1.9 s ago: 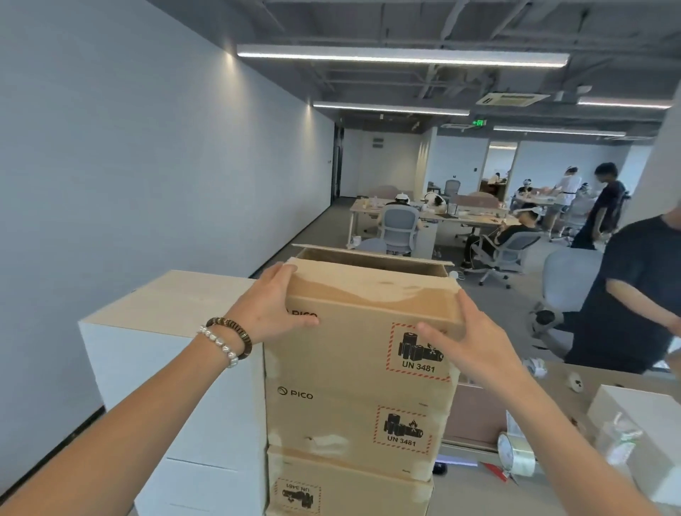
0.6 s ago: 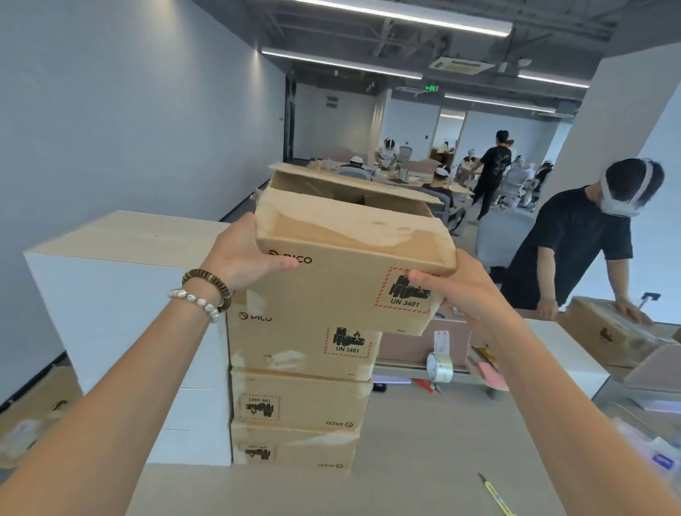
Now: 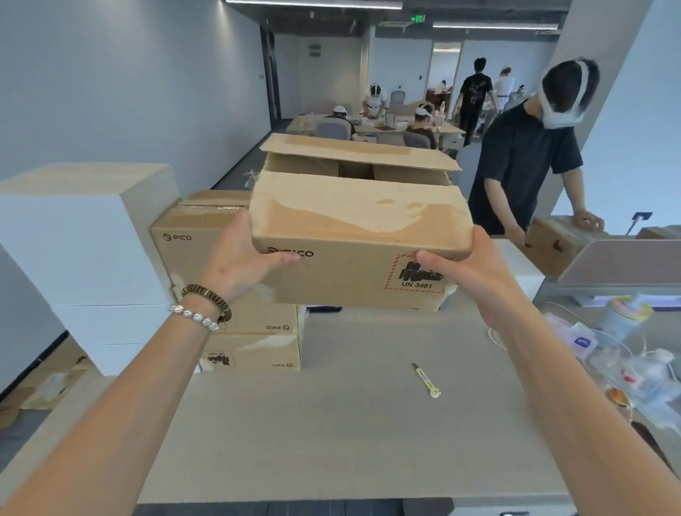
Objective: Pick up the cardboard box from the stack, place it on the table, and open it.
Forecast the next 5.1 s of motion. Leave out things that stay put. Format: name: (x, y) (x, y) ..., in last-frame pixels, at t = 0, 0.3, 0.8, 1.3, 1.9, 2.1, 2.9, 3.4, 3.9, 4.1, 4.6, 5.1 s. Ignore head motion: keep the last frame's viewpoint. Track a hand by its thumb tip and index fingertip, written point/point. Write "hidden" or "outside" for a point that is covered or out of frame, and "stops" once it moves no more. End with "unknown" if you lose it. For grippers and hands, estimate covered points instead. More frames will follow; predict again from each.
brown PICO cardboard box: (360, 226) (395, 291) (360, 390) (322, 411) (316, 406) (315, 404) (316, 422) (317, 431) (330, 458) (331, 460) (330, 448) (331, 453)
left hand: (301, 256)/(268, 225) (339, 315)/(305, 285) (320, 415)/(293, 385) (288, 440)/(261, 415) (281, 449)/(254, 417) (273, 435)/(251, 405) (261, 453)/(263, 442) (275, 490)/(265, 431) outside/(273, 465) (282, 490)/(270, 450) (287, 407)/(271, 380) (289, 389)/(277, 369)
right hand: (415, 255)/(444, 229) (456, 323)/(479, 299) (417, 416)/(430, 393) (366, 438)/(383, 416) (355, 442)/(376, 418) (362, 435)/(381, 407) (372, 443)/(376, 453) (366, 477)/(377, 419) (383, 503)/(394, 451) (379, 464)/(390, 434) (369, 403)/(384, 378) (367, 383)/(381, 363)

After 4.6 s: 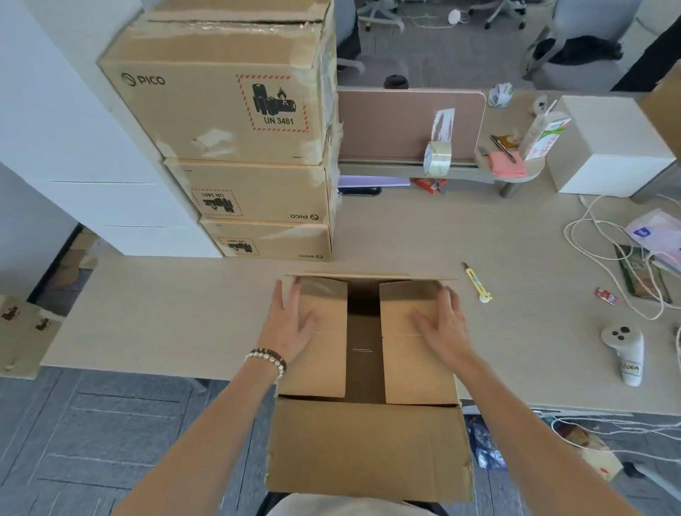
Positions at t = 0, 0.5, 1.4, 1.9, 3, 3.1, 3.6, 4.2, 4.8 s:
brown PICO cardboard box: (365, 351) (365, 365) (346, 339) (345, 337) (340, 329) (338, 330) (339, 331) (342, 341) (341, 337)
left hand: (317, 310)/(298, 278) (319, 288)/(304, 264) (294, 243)/(286, 242) (296, 247)/(281, 236) (294, 303)/(295, 273) (276, 301)/(277, 271) (239, 318)/(222, 301) (263, 324)/(252, 292) (270, 314)/(255, 294)
right hand: (413, 311)/(433, 284) (412, 287)/(430, 265) (381, 246)/(392, 249) (374, 254)/(391, 238) (362, 309)/(356, 286) (374, 308)/(364, 288) (458, 326)/(456, 315) (405, 318)/(414, 302) (400, 317)/(410, 305)

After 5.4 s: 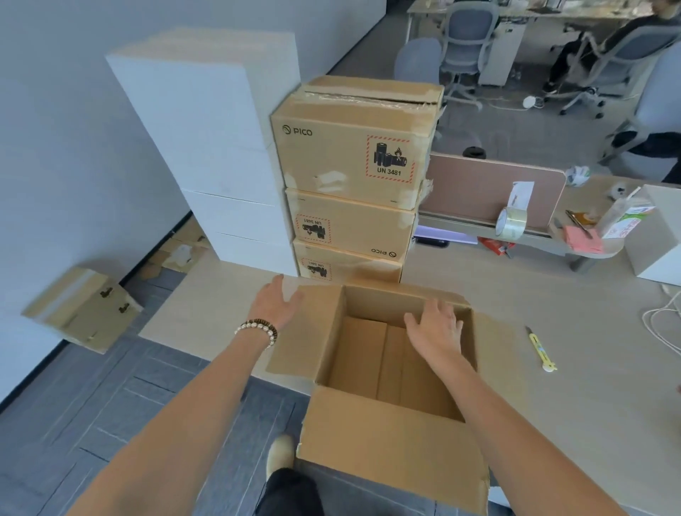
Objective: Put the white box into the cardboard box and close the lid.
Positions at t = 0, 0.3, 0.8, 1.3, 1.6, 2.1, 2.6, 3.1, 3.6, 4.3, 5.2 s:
plain white box: (208, 87) (208, 87) (208, 87) (213, 87) (213, 86) (197, 89) (153, 118) (211, 187) (332, 264) (412, 323) (402, 338)
left hand: (301, 290)/(279, 274) (243, 219)/(222, 206) (144, 106)/(106, 88) (158, 103)/(143, 80) (156, 101)/(166, 85) (138, 105)/(146, 88) (90, 151)/(91, 126) (150, 258)/(132, 205) (280, 333)/(270, 287) (355, 367)/(352, 319) (350, 382)/(334, 335)
right hand: (411, 314)/(426, 299) (328, 222)/(341, 198) (228, 113)/(258, 94) (213, 111)/(254, 80) (219, 112)/(257, 73) (212, 120)/(256, 80) (183, 154)/(218, 116) (271, 240)/(296, 188) (395, 319)/(423, 262) (461, 393)/(500, 345) (441, 405)/(469, 366)

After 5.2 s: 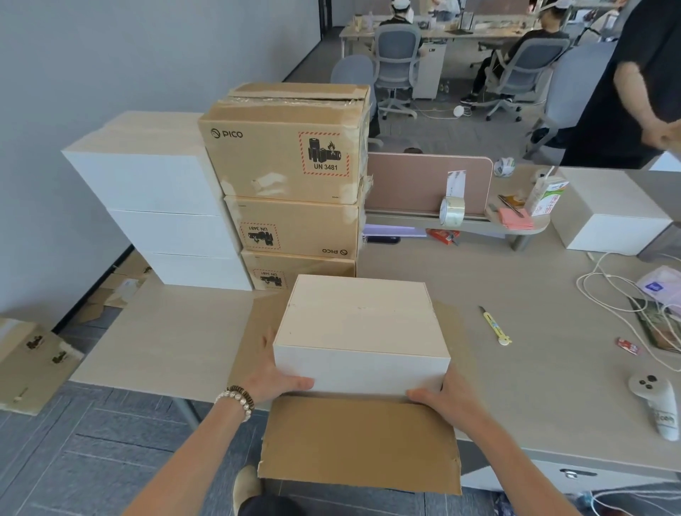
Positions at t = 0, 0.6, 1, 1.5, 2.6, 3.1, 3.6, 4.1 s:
brown PICO cardboard box: (360, 402) (360, 402) (360, 402) (360, 402) (373, 364) (363, 351) (352, 341) (356, 352)
left hand: (313, 388)/(293, 343) (319, 372)/(298, 331) (300, 353)/(295, 331) (284, 345)/(275, 329) (262, 318)/(276, 320) (307, 363)/(308, 340) (308, 366)/(310, 337) (289, 380)/(302, 357)
right hand: (406, 393)/(429, 350) (410, 370)/(434, 336) (415, 369)/(430, 341) (426, 366)/(440, 340) (476, 326)/(467, 322) (416, 363)/(414, 341) (407, 366)/(410, 342) (421, 381)/(420, 360)

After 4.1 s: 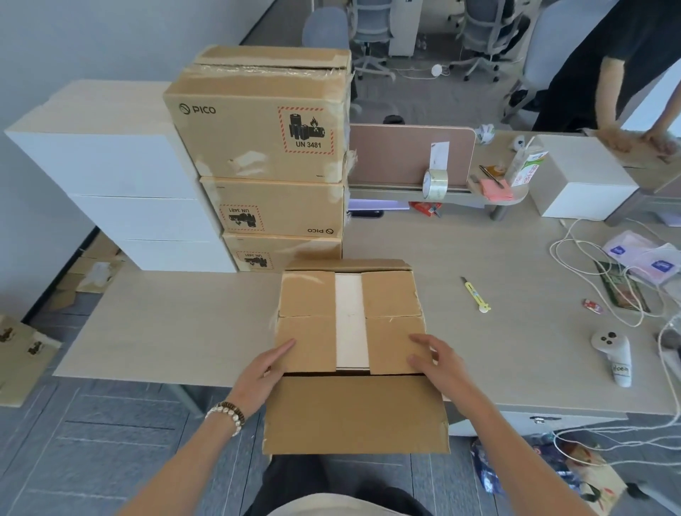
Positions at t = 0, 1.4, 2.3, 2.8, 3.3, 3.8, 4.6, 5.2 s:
brown PICO cardboard box: (352, 338) (352, 330) (351, 320) (351, 314) (352, 326) (355, 323) (356, 347) (355, 343)
left hand: (284, 363)/(295, 341) (303, 335)/(281, 295) (309, 305)/(286, 286) (302, 267)/(286, 265) (310, 266)/(288, 262) (303, 253)/(289, 256) (295, 311)/(288, 301) (297, 310)/(281, 300)
right hand: (411, 356)/(409, 336) (407, 318)/(428, 305) (394, 308)/(418, 298) (401, 265)/(413, 272) (399, 269)/(404, 277) (410, 261)/(411, 267) (408, 306)/(411, 301) (405, 316)/(416, 295)

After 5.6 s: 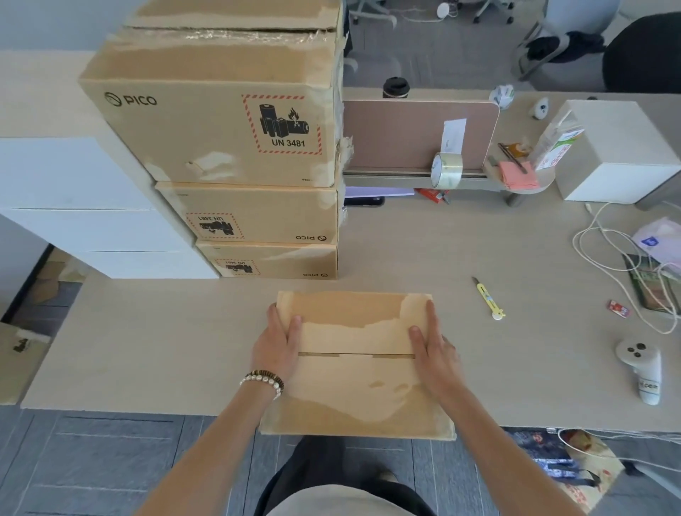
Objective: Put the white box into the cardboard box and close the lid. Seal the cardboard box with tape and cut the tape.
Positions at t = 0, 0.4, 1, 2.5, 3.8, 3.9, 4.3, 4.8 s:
brown PICO cardboard box: (356, 363) (370, 341) (370, 337) (375, 322) stops
roll of clear packing tape: (446, 170) (446, 170) (446, 170) (446, 170) (450, 172) (453, 173) (460, 167) (465, 160)
left hand: (295, 315)/(276, 306) (310, 280)/(295, 276) (311, 276)/(294, 271) (426, 180)/(414, 186) (456, 132)/(445, 142) (457, 132)/(449, 139) (456, 131)/(456, 132) (468, 118)/(459, 117)
right hand: (416, 326)/(434, 300) (424, 292)/(441, 268) (426, 287)/(441, 263) (462, 192)/(469, 186) (462, 166)/(466, 180) (464, 164)/(470, 177) (478, 148)/(484, 161) (484, 134)/(497, 148)

